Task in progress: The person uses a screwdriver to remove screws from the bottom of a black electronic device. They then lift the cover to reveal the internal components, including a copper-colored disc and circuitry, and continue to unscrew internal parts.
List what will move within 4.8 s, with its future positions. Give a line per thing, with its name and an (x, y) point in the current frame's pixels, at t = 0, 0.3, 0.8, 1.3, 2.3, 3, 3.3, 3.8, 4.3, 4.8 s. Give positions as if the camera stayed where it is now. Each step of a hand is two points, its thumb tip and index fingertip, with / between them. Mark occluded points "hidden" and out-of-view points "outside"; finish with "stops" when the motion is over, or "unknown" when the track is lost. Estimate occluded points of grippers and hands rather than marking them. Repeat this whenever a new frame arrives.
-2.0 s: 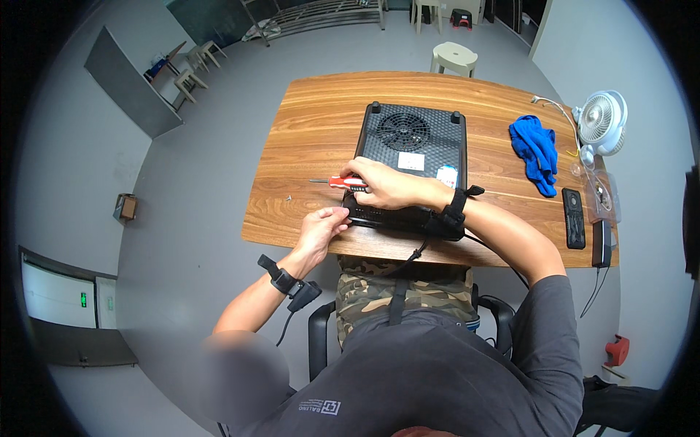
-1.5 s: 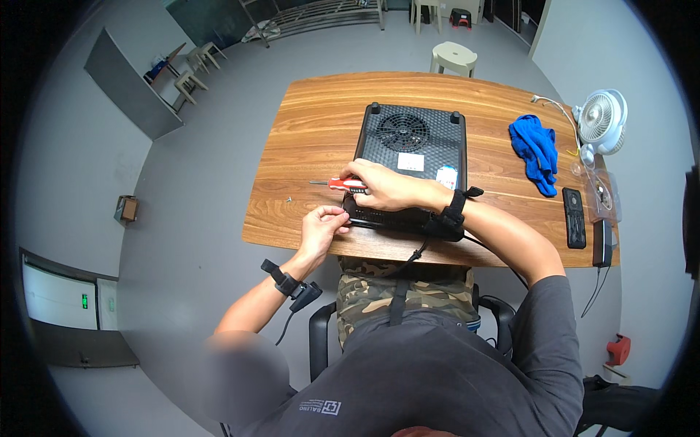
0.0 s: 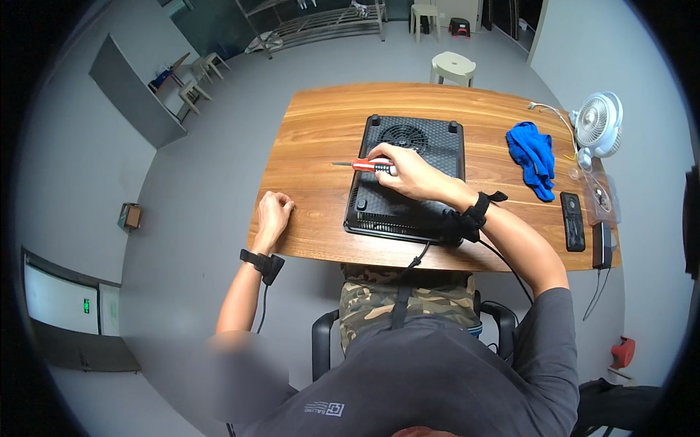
red and white screwdriver: (367, 166) (402, 144) (483, 142) (487, 163) hidden (482, 144) (484, 151) (486, 163) (469, 113) (388, 96)
left hand: (291, 202)/(286, 203) (295, 202)/(289, 203) (326, 163)/(316, 157) (388, 119)/(370, 120) (389, 121)/(376, 125) (374, 129)/(358, 135) (372, 141)/(354, 145) (374, 190)/(358, 179) (377, 189)/(361, 169) (389, 161)/(365, 158)
right hand: (377, 175)/(374, 159) (410, 153)/(408, 139) (482, 152)/(485, 135) (485, 175)/(491, 154) (444, 129)/(461, 130) (435, 131)/(451, 136) (443, 140)/(457, 138) (477, 180)/(494, 167) (472, 119)/(477, 115) (376, 87)/(390, 84)

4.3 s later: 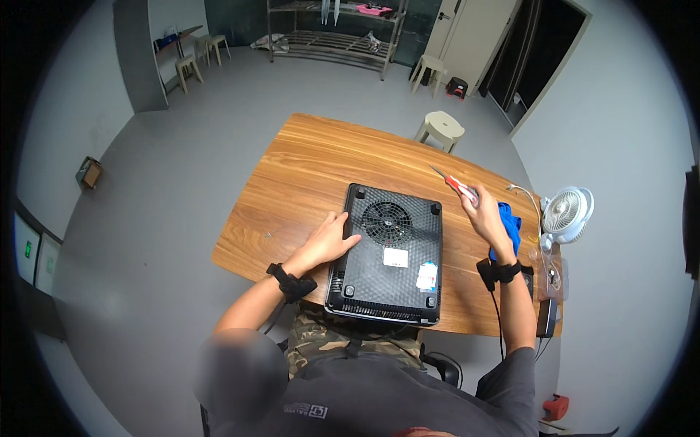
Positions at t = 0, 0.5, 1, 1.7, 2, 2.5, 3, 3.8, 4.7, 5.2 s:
red and white screwdriver: (459, 188) (395, 154) (371, 152) (367, 156) (365, 155) (360, 160) (364, 158) (362, 162) stops
left hand: (357, 237)/(344, 213) (375, 214)/(351, 204) (371, 207)/(349, 208) (368, 204)/(352, 205) stops
right hand: (463, 196)/(467, 192) (391, 144)/(403, 145) (362, 148)/(372, 150) (357, 157)/(370, 154) (361, 156)/(369, 151) (365, 161)/(367, 153) (361, 157)/(364, 149) (362, 162)/(363, 154) (368, 161)/(369, 150) (365, 167)/(365, 152)

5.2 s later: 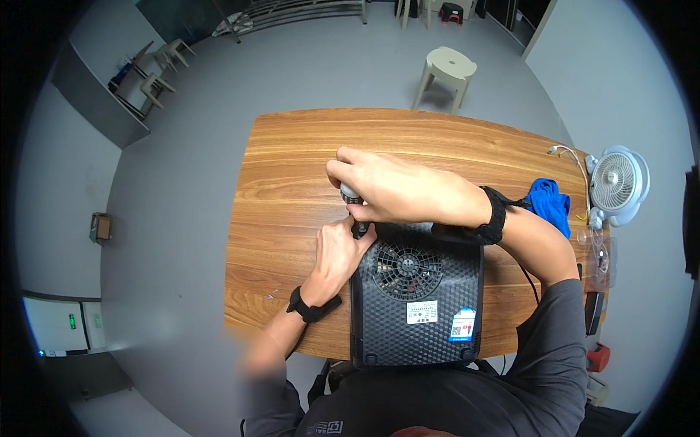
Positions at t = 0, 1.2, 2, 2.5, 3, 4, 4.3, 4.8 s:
red and white screwdriver: (351, 196) (422, 207) (522, 226) (525, 242) (514, 245) (502, 299) stops
black induction cooker base with copper coil: (417, 291) (417, 288) (417, 274) (411, 269) (415, 270) (418, 263) (420, 269) (423, 267)
left hand: (373, 227)/(355, 229) (377, 222)/(354, 216) (380, 215)/(369, 197) (358, 198)/(357, 185) (355, 192)/(360, 191) (359, 196)/(361, 183) (361, 196)/(362, 185) (365, 194)/(365, 184)
right hand: (353, 208)/(347, 183) (372, 167)/(382, 150) (505, 202)/(515, 195) (503, 215)/(512, 207) (494, 226)/(507, 212) (383, 193)/(383, 183) (380, 192)/(373, 189) (370, 192)/(371, 184)

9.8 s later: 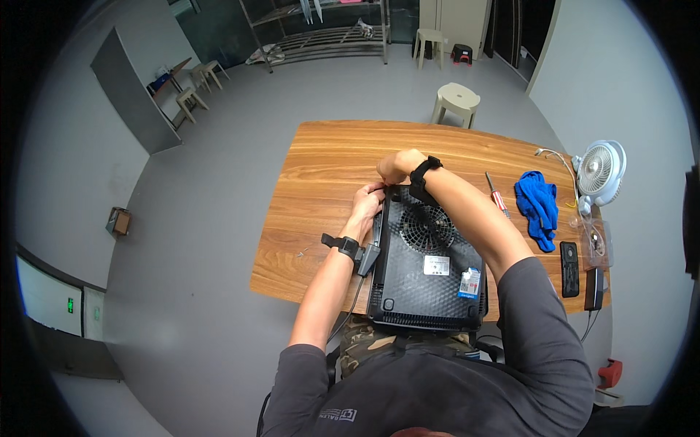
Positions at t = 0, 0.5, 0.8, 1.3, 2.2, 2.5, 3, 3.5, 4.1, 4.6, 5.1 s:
small metal screw: hidden hidden hidden (389, 181) (362, 197) (330, 213) hidden hidden hidden hidden hidden
left hand: (384, 191)/(387, 183) (385, 191)/(386, 183) (384, 193)/(386, 184) (385, 191)/(387, 184) (363, 208)/(358, 196) (333, 220)/(329, 213) (295, 239)/(295, 235) (296, 242)/(298, 235) (338, 240)/(336, 228) (389, 246)/(372, 229) (393, 253)/(374, 235)
right hand: (392, 185)/(391, 179) (391, 185)/(394, 182) (394, 184)/(394, 182) (391, 179)/(392, 178) (362, 199)/(370, 198) (331, 217)/(340, 216) (411, 199)/(413, 192) (461, 232)/(463, 210) (457, 237)/(460, 217) stops

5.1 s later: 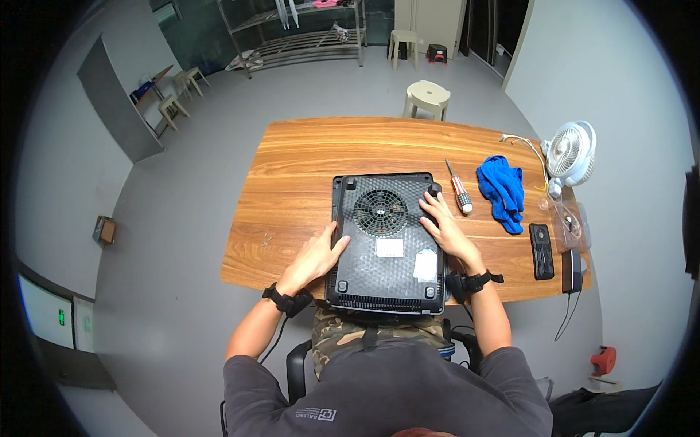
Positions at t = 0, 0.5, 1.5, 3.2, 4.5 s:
black induction cooker base with copper coil: (387, 245) (388, 243) (445, 222) (499, 217) (392, 234)
left hand: (348, 239)/(331, 224) (347, 233)/(328, 215) (425, 175)/(429, 187) (430, 195)/(438, 202) (345, 206)/(343, 219)
right hand: (421, 222)/(420, 203) (421, 220)/(420, 201) (467, 175)/(458, 168) (543, 163)/(526, 156) (431, 202)/(430, 202)

